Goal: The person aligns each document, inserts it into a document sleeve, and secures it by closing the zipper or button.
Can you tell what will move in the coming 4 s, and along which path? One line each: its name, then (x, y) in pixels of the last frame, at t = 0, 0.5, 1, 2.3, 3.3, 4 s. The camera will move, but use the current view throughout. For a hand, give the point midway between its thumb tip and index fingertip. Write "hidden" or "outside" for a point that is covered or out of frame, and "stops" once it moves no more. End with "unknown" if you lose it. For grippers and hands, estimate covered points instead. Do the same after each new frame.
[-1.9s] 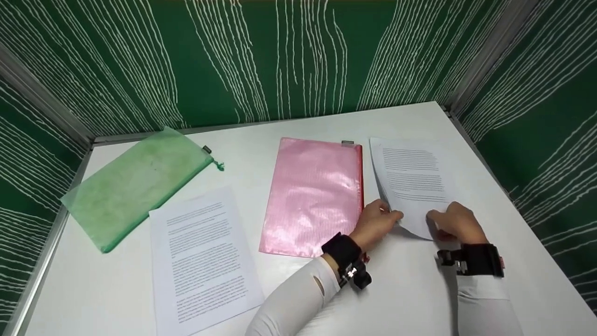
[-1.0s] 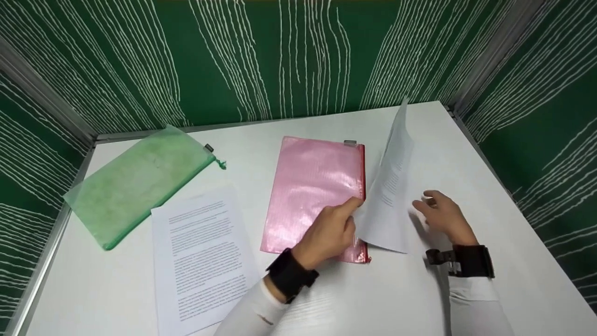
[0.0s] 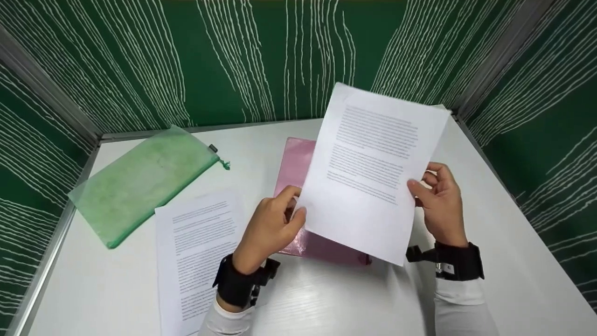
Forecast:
stapled printed document: (369, 171) (368, 173) (363, 155) (371, 175) (427, 159) (420, 168)
pink mesh sleeve with red zipper: (295, 177) (295, 177) (295, 177) (295, 177) (295, 177) (319, 197)
left hand: (315, 204) (303, 208) (306, 196) (321, 195) (367, 236) (378, 227)
right hand: (425, 172) (426, 175) (415, 182) (426, 184) (477, 173) (474, 176)

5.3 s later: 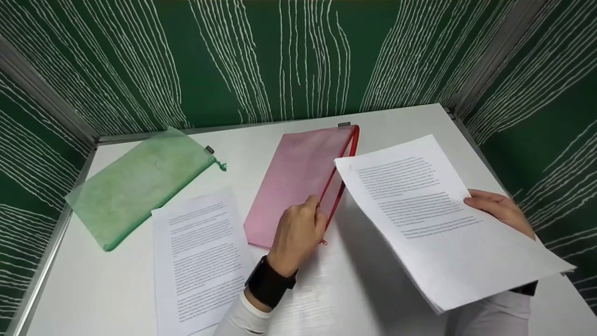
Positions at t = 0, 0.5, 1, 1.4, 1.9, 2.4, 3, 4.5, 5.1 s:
stapled printed document: (431, 217) (424, 217) (412, 209) (404, 204) (392, 197) (390, 197) (385, 196) (364, 196) (348, 196)
pink mesh sleeve with red zipper: (300, 187) (298, 186) (303, 191) (305, 195) (307, 195) (307, 196) (309, 197) (304, 196) (304, 197)
left hand: (329, 211) (325, 209) (328, 219) (339, 222) (340, 231) (343, 246) (341, 243) (346, 221) (345, 227)

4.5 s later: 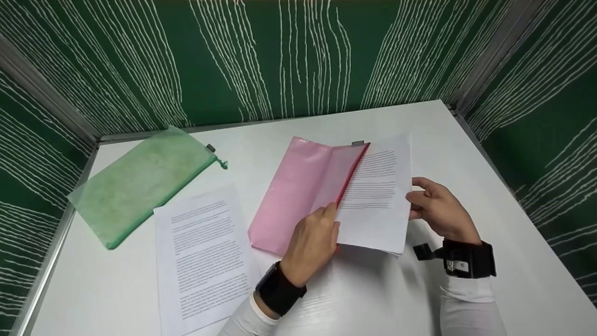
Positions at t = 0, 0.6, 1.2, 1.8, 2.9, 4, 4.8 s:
stapled printed document: (366, 193) (349, 193) (338, 191) (330, 190) (325, 197) (324, 192) (328, 189)
pink mesh sleeve with red zipper: (305, 193) (305, 194) (312, 192) (318, 192) (319, 198) (321, 192) (323, 191)
left hand: (347, 217) (346, 224) (352, 225) (358, 225) (360, 216) (357, 236) (350, 214)
right hand: (414, 187) (402, 187) (393, 186) (386, 185) (377, 188) (376, 189) (357, 218)

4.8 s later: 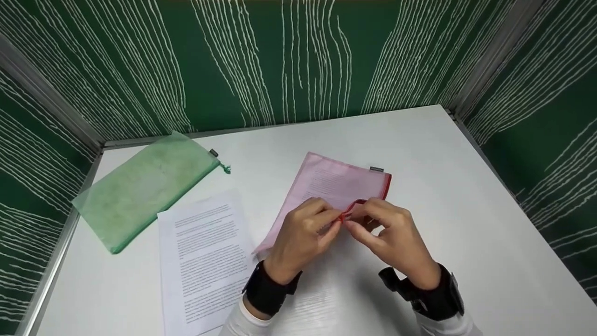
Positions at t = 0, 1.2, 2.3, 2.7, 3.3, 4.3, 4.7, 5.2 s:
left hand: (353, 217) (355, 218) (349, 215) (351, 215) (345, 213) (338, 207) stops
right hand: (360, 220) (359, 220) (365, 214) (367, 212) (369, 208) (372, 205) stops

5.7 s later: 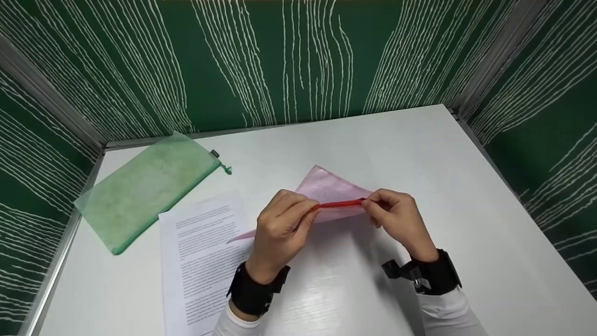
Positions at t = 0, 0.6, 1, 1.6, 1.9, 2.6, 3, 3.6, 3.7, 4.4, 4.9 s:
left hand: (333, 207) (329, 205) (327, 204) (322, 203) (322, 204) (318, 204) stops
right hand: (377, 206) (377, 203) (378, 203) (380, 202) (380, 202) (382, 201) (384, 200) (386, 200) (387, 200) (390, 196) (392, 196)

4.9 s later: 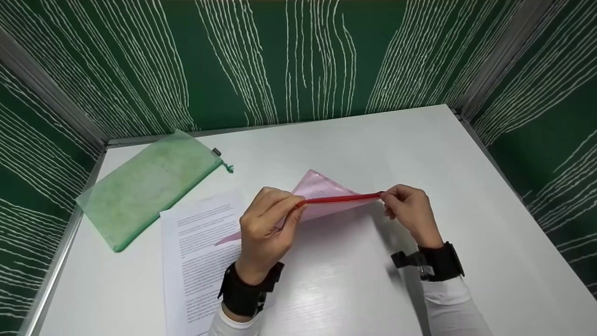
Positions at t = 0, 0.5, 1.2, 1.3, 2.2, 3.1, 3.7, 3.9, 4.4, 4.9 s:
stapled printed document: (321, 197) (321, 198) (320, 198) (320, 198) (320, 199) (320, 199) (320, 202) (321, 201) (327, 202) (334, 215)
pink mesh sleeve with red zipper: (321, 200) (321, 200) (320, 200) (320, 200) (320, 200) (320, 200) (320, 201) (321, 201) (325, 205) (333, 218)
left hand: (318, 202) (316, 202) (314, 201) (314, 201) (313, 201) (312, 202) (311, 198) (317, 202) (357, 228) (390, 253)
right hand: (394, 196) (400, 194) (402, 194) (402, 194) (406, 194) (410, 193) (403, 192) (390, 196) (376, 199) (380, 199)

